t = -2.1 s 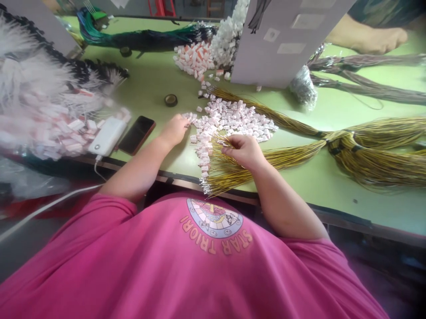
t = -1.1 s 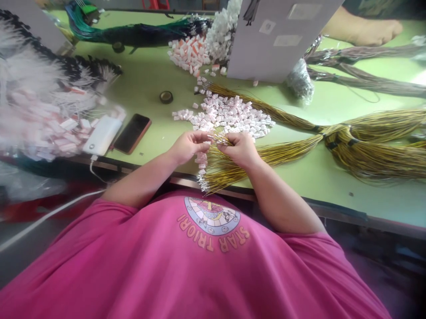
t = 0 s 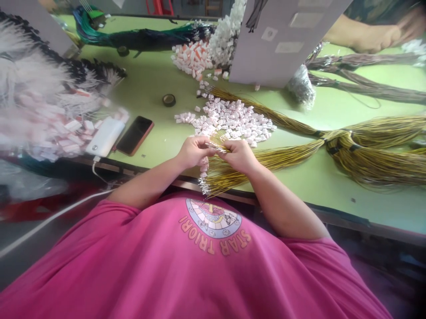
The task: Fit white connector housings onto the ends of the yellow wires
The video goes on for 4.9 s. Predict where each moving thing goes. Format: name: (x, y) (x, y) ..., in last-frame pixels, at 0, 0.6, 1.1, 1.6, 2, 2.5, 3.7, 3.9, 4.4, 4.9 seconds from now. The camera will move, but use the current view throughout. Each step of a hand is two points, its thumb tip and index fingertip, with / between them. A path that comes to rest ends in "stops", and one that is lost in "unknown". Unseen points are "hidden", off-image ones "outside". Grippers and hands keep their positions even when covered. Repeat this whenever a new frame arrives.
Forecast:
white connector housing: hidden hidden (184, 117) (200, 139) (211, 146) (214, 146) hidden hidden hidden hidden
white connector housing: hidden hidden hidden hidden hidden hidden hidden (181, 119) (207, 142) (212, 145)
left hand: (220, 152)/(214, 149) (218, 154)/(213, 154) (187, 125)/(187, 120) (201, 142)/(202, 137) (215, 149)/(215, 144) (217, 149)/(213, 146) (183, 123)/(179, 120) (183, 125)/(179, 122) (211, 148)/(211, 143) (214, 149)/(211, 145)
right hand: (216, 152)/(223, 157) (216, 152)/(222, 158) (218, 149)/(220, 150) (219, 148)/(221, 151) (220, 147)/(220, 149) (216, 147)/(223, 154) (219, 146)/(219, 146) (219, 147)/(221, 151) (219, 145)/(227, 152) (219, 146)/(226, 153)

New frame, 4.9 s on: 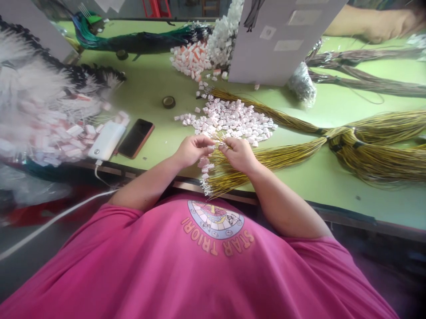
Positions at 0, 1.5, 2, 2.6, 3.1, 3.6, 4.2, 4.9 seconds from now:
white connector housing: hidden (178, 119) (209, 140) (212, 146) (214, 146) (206, 144) hidden hidden
white connector housing: hidden hidden hidden hidden hidden hidden (187, 124) (211, 146)
left hand: (215, 150)/(212, 146) (178, 122)/(182, 117) (214, 138)/(210, 149) (216, 143)/(214, 146) (216, 150)/(214, 149) (205, 146)/(203, 143) (189, 132)/(189, 125) (215, 150)/(213, 145)

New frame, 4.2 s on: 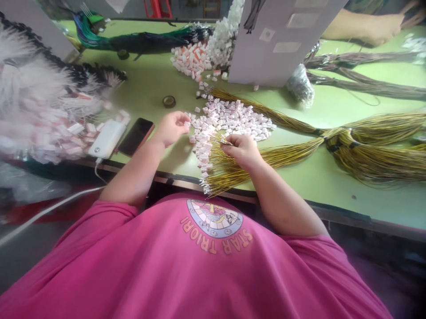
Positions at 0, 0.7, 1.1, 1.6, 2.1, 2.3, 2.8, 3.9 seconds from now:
white connector housing: (188, 123) (211, 145) (212, 145) (213, 146) hidden hidden hidden hidden
white connector housing: hidden hidden hidden hidden (186, 121) (186, 121) (211, 143) hidden
left hand: (190, 131)/(190, 124) (215, 149)/(213, 144) (215, 149)/(214, 144) (218, 149)/(214, 148) (185, 126)/(188, 121) (188, 124)/(188, 125) (212, 142)/(215, 145) (184, 117)/(187, 111)

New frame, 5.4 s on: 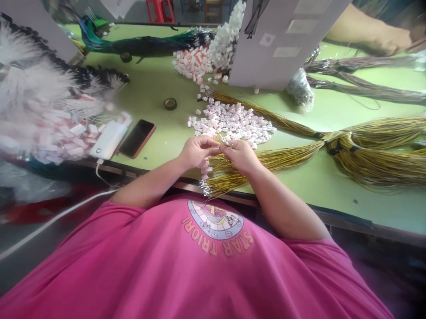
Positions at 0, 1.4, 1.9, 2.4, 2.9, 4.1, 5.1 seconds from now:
white connector housing: hidden hidden hidden (190, 121) (210, 145) hidden hidden
white connector housing: hidden hidden hidden hidden hidden (192, 120) (212, 146)
left hand: (222, 151)/(218, 147) (221, 151)/(217, 146) (219, 150)/(217, 148) (191, 125)/(188, 125) (215, 153)/(213, 145) (190, 122)/(192, 122) (214, 149)/(212, 145)

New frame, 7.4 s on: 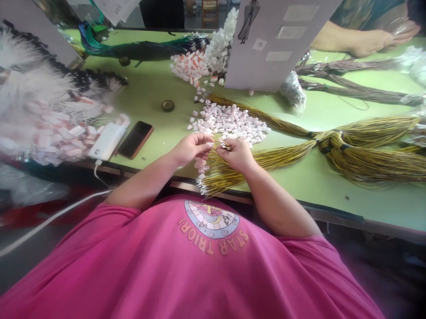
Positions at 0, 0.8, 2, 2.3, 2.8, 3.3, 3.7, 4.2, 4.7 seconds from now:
white connector housing: hidden hidden (188, 125) (189, 122) (208, 143) (209, 145) (212, 148) (203, 136) hidden
left hand: (214, 146)/(211, 144) (212, 149)/(211, 147) (191, 128)/(189, 129) (190, 125)/(191, 124) (209, 144)/(211, 141) (210, 145)/(210, 142) (214, 149)/(213, 146) (199, 140)/(203, 136) (193, 128)/(192, 128)
right hand: (219, 150)/(225, 155) (219, 151)/(226, 157) (218, 151)/(216, 150) (219, 149)/(219, 149) (219, 148)/(220, 150) (220, 149)/(216, 147) (216, 150)/(216, 152) (219, 145)/(216, 145) (221, 150)/(220, 149)

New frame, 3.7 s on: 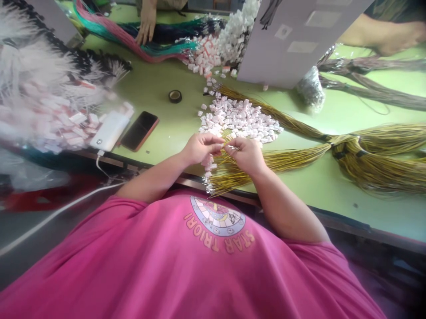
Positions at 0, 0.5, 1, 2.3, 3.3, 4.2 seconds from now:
white connector housing: (222, 145) (212, 132) hidden hidden hidden hidden
white connector housing: hidden hidden (200, 120) (224, 143) hidden hidden
white connector housing: hidden hidden hidden (188, 127) (187, 128) (216, 145)
left hand: (224, 147)/(223, 143) (208, 136)/(212, 131) (200, 121)/(199, 121) (224, 147)/(224, 143) (185, 129)/(185, 118) (218, 147)/(219, 141)
right hand: (226, 148)/(225, 150) (230, 143)/(226, 142) (231, 148)/(230, 147) (228, 148)/(233, 154) (230, 150)/(229, 148) (227, 149)/(227, 151)

